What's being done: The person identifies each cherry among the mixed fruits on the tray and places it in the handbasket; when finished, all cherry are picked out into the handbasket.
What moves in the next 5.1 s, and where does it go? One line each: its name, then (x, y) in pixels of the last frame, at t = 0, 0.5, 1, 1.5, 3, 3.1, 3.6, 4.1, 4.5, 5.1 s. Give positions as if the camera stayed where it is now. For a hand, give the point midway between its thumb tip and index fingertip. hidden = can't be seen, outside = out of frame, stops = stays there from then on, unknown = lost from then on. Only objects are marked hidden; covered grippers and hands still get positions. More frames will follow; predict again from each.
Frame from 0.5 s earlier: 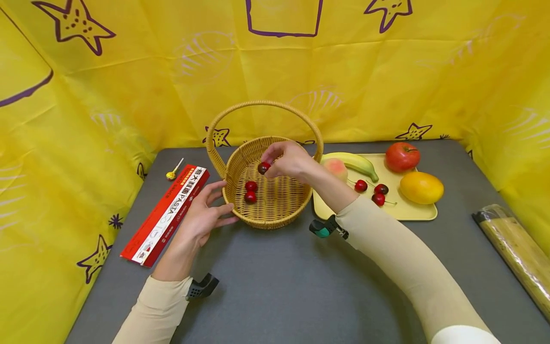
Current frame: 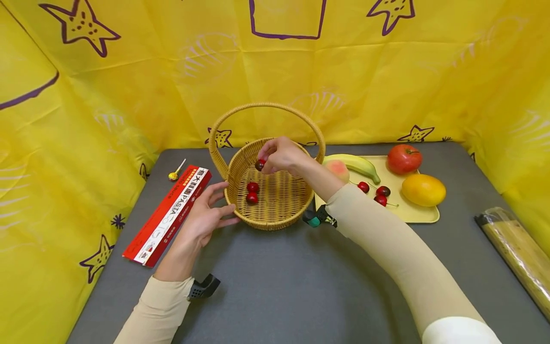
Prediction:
dark red cherry: (260, 165) (256, 167) (255, 167) (257, 172) (260, 180) (259, 180) (267, 184) stops
right hand: (258, 167) (254, 168) (253, 167) (256, 172) (255, 175) (255, 175) (256, 173) (254, 172) (254, 175) (273, 184)

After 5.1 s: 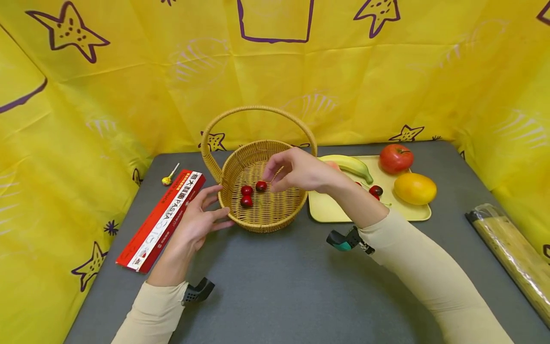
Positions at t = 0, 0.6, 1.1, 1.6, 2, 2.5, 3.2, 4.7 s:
right hand: (265, 186) (304, 188) (336, 184) (358, 181) (359, 181) (356, 181) (352, 187) (351, 190)

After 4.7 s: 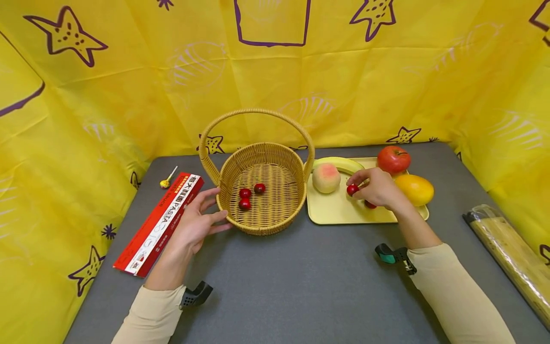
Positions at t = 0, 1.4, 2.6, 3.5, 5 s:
bright red cherry: (352, 190) (333, 192) (292, 193) (270, 189) (259, 212)
right hand: (348, 192) (330, 195) (286, 197) (268, 192) (260, 195)

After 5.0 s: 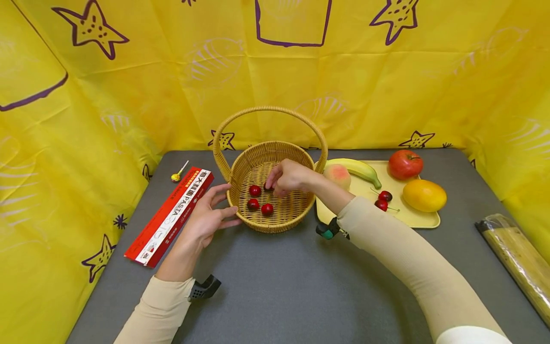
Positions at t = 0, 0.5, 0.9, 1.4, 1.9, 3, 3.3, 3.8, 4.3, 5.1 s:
right hand: (270, 193) (270, 192) (272, 191) (280, 193) (299, 197) (356, 197) (369, 196) (377, 194) (379, 198) (374, 209)

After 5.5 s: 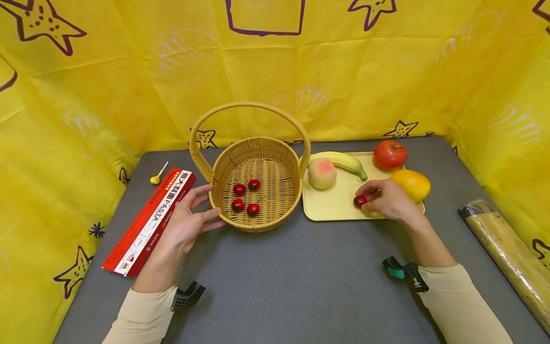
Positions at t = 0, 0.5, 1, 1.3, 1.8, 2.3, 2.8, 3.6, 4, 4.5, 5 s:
red cherry with green stem: (360, 201) (359, 201) (358, 199) (357, 198) (354, 195) (340, 189) (314, 187) (273, 185) (261, 179) (248, 176) (242, 176)
right hand: (359, 205) (358, 204) (356, 202) (355, 201) (351, 197) (338, 191) (313, 189) (271, 187) (259, 181) (248, 178) (240, 176)

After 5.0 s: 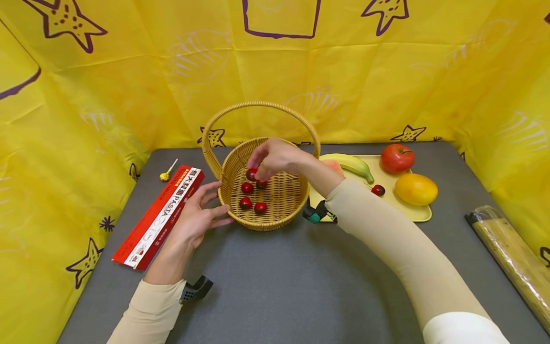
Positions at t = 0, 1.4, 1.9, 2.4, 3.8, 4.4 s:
red cherry with green stem: (252, 174) (253, 194) (260, 195) stops
right hand: (249, 174) (244, 186) (243, 184) (243, 182) (288, 181) (332, 172)

